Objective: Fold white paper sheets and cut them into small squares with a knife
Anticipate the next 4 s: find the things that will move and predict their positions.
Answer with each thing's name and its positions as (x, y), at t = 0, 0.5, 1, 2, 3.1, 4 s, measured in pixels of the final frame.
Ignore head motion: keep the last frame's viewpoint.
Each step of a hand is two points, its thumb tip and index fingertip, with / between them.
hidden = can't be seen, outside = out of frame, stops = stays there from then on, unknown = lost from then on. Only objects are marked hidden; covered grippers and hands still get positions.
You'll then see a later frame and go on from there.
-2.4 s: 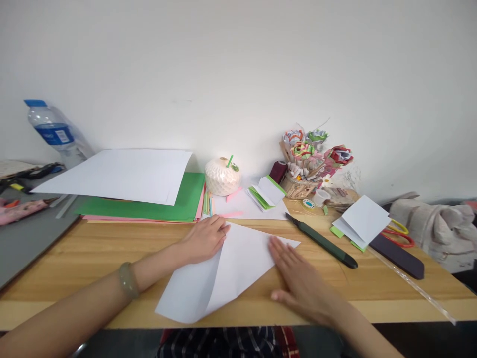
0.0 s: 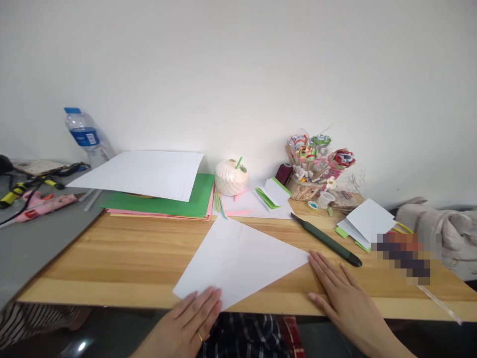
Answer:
folded white paper sheet: (235, 264) (246, 280) (257, 309) (257, 280) (258, 247) (257, 247)
right hand: (309, 294)/(311, 258) (318, 301)/(312, 276) (284, 280)/(272, 244) (298, 284)/(279, 270) (284, 263)/(291, 277) (282, 261)/(299, 277)

